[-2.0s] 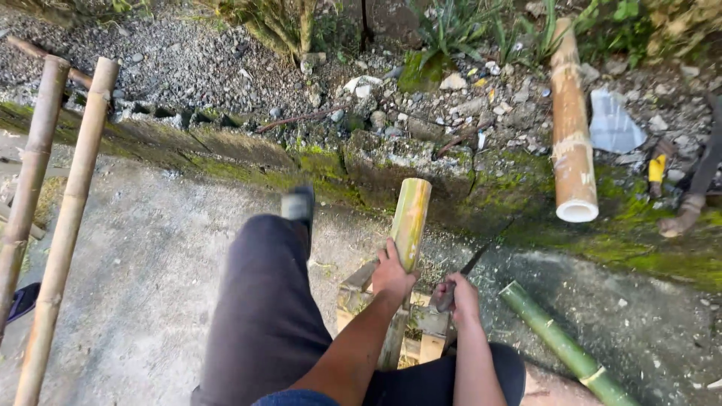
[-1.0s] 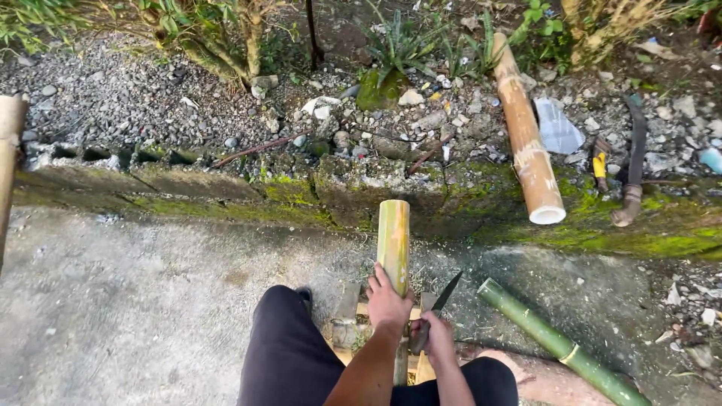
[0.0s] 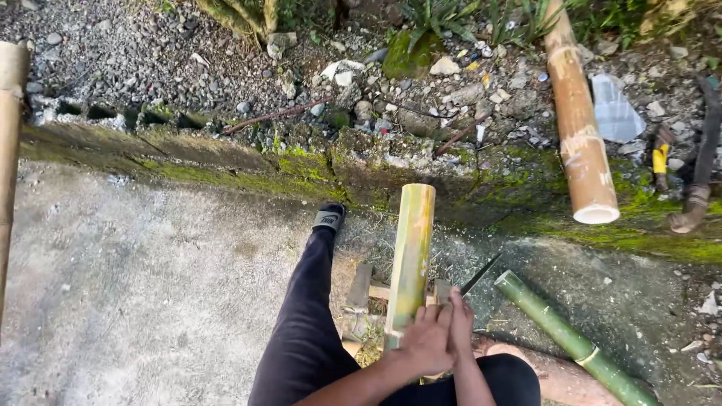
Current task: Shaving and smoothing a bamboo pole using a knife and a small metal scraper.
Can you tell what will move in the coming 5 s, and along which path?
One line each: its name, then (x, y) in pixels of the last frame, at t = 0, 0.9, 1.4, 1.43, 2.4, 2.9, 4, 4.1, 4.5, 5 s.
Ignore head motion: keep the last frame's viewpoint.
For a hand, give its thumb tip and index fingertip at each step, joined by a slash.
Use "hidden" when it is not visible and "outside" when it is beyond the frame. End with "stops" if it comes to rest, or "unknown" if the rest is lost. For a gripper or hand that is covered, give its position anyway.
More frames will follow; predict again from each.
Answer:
long knife with dark handle: (465, 289) (419, 195) (424, 185) (424, 185) (421, 184) (414, 205) (417, 182) (417, 183) (416, 186) (416, 204)
left hand: (452, 341)/(446, 301) (404, 199)/(374, 212) (413, 174)/(395, 190) (414, 173)/(396, 192) (404, 169)/(401, 189) (398, 189)/(395, 210) (400, 168)/(397, 188) (399, 168)/(397, 187) (398, 171)/(397, 189) (398, 188)/(396, 207)
right hand: (453, 291)/(442, 300) (434, 174)/(448, 186) (426, 163)/(438, 176) (426, 163)/(438, 175) (427, 164)/(435, 174) (419, 185)/(427, 195) (424, 163)/(432, 172) (424, 163)/(431, 171) (425, 168)/(431, 176) (423, 184)/(430, 192)

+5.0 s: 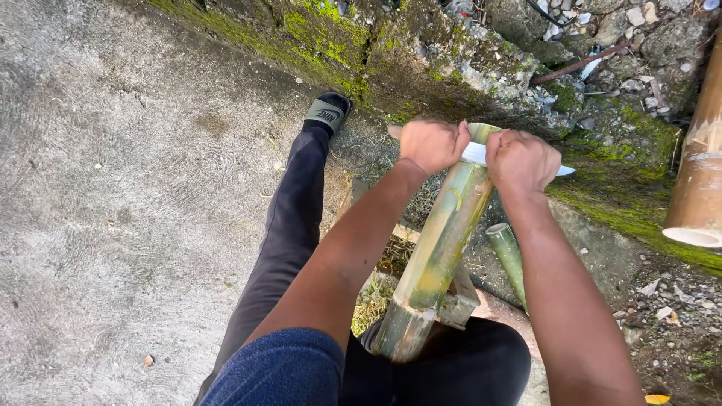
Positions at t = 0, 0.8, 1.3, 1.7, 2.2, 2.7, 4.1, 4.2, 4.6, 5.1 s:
long knife with dark handle: (479, 155) (434, 243) (422, 276) (420, 280) (425, 267) (478, 140) (482, 133) (482, 134) (481, 134) (471, 149)
left hand: (467, 124)/(449, 147) (423, 216)/(405, 233) (411, 252)/(393, 262) (410, 258)/(392, 268) (417, 242)/(395, 253) (465, 113)/(446, 135) (465, 105)/(451, 128) (465, 105)/(451, 128) (464, 105)/(450, 129) (455, 123)/(439, 147)
right hand: (504, 129)/(505, 143) (456, 224)/(458, 239) (442, 262)/(444, 274) (441, 268)/(442, 279) (446, 253)/(446, 266) (501, 116)/(500, 135) (508, 114)/(508, 123) (508, 114)/(508, 123) (508, 114)/(507, 123) (493, 129)/(495, 140)

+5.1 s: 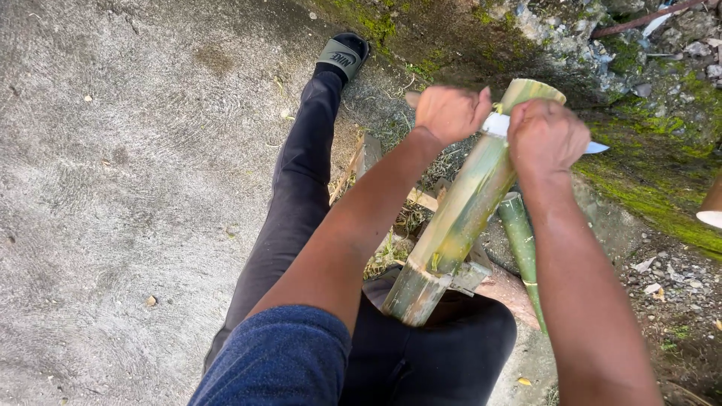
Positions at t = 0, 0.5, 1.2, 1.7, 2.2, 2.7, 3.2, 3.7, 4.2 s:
long knife with dark handle: (503, 125) (509, 116) (502, 135) (506, 119) (493, 150) (500, 133) (479, 162) (464, 196) (461, 198)
left hand: (490, 93)/(466, 119) (494, 84)/(469, 109) (490, 102)/(466, 124) (495, 85)/(472, 108) (479, 119)/(456, 142) (483, 106)/(461, 131) (469, 128)/(444, 151) (456, 164)/(430, 185) (448, 166)/(428, 184)
right hand: (531, 105)/(531, 117) (538, 91)/(543, 110) (533, 113)/(535, 131) (543, 100)/(541, 119) (525, 130)/(527, 149) (530, 121)/(529, 142) (509, 143)/(510, 159) (496, 171)/(497, 190) (492, 171)/(493, 188)

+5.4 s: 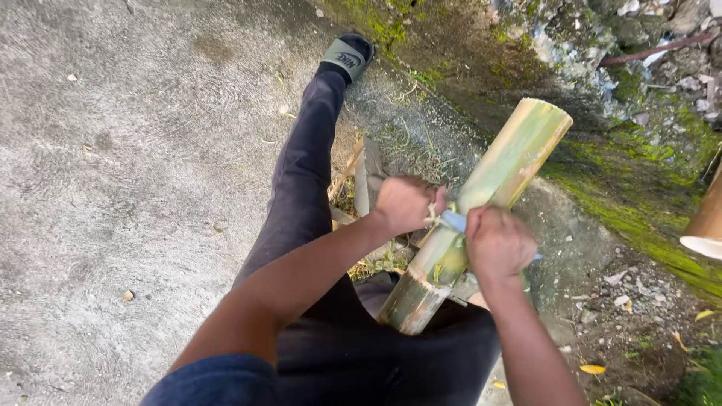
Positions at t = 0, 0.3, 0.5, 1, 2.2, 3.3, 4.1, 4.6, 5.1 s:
long knife with dark handle: (456, 221) (464, 203) (443, 241) (449, 233) (436, 252) (435, 256) (449, 221) (454, 214) (447, 232)
left hand: (444, 185)/(422, 197) (446, 180)/(425, 194) (434, 207)/(413, 220) (438, 198)/(420, 209) (430, 220)/(405, 235) (428, 227)/(404, 240) (436, 187)/(416, 203) (441, 186)/(415, 205) (436, 199)/(413, 208)
right hand: (488, 200)/(488, 217) (496, 192)/(494, 208) (475, 223)/(475, 239) (485, 213)/(483, 232) (474, 235)/(471, 255) (471, 239)/(469, 257) (482, 201)/(485, 220) (485, 198)/(487, 215) (482, 212)/(483, 228)

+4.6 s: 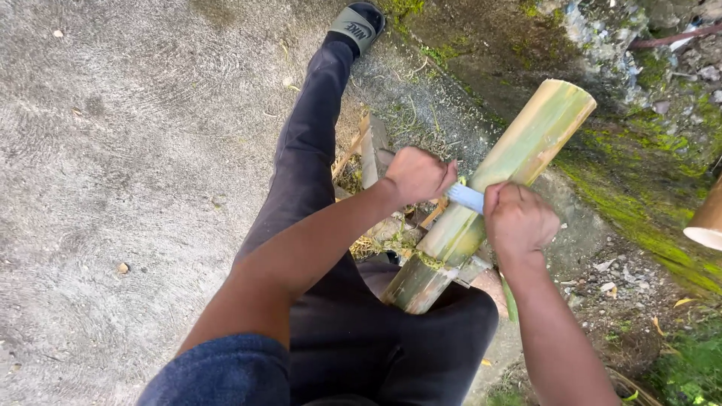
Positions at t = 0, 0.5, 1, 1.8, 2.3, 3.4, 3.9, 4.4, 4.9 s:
partly shaved green bamboo pole: (485, 196) (485, 196) (485, 196) (485, 196) (485, 196) (507, 189) (511, 187) stops
long knife with dark handle: (468, 198) (459, 217) (456, 218) (460, 200) (573, 220) (532, 219) (547, 236) (527, 224) (523, 232)
left hand: (456, 168)/(426, 187) (449, 182)/(424, 190) (445, 185)/(417, 196) (460, 172)/(416, 182) (531, 219)/(504, 233) (554, 176)/(533, 134) (563, 176)/(528, 134) (563, 168)/(534, 122) (562, 169)/(528, 115)
right hand: (502, 184)/(503, 201) (498, 198)/(498, 215) (493, 198)/(495, 219) (476, 213)/(493, 204) (529, 282)/(500, 244) (481, 230)/(479, 229) (494, 240)/(491, 232) (470, 243)/(473, 252) (466, 245)/(475, 242)

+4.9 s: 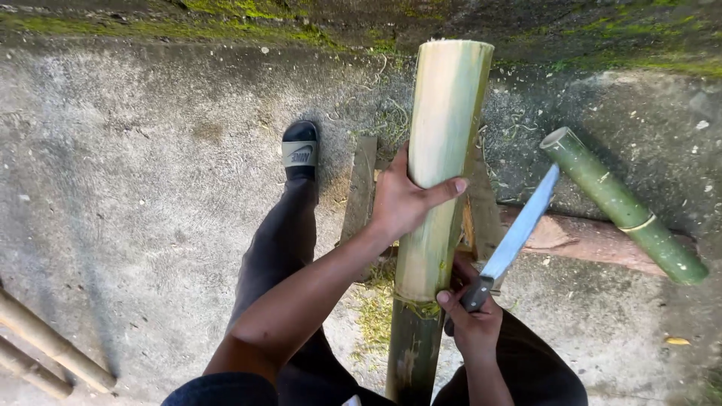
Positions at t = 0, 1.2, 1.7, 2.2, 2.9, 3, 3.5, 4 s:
partly shaved green bamboo pole: (431, 226) outside stops
long knife with dark handle: (508, 248) (458, 291) (429, 243) (428, 241) (426, 246) (426, 241) (424, 225) (424, 260)
left hand: (464, 183)/(416, 139) (424, 344)/(403, 325) (440, 261)/(375, 253) (436, 251)/(379, 248) (436, 256)/(378, 252) (436, 254)/(379, 250) (434, 241)/(373, 244) (429, 272)/(381, 258)
right hand: (441, 292)/(453, 284) (470, 379)/(475, 366) (453, 197)/(459, 213) (461, 196)/(456, 210) (463, 196)/(455, 209) (462, 197)/(455, 210) (455, 182)/(449, 202) (459, 213)/(454, 227)

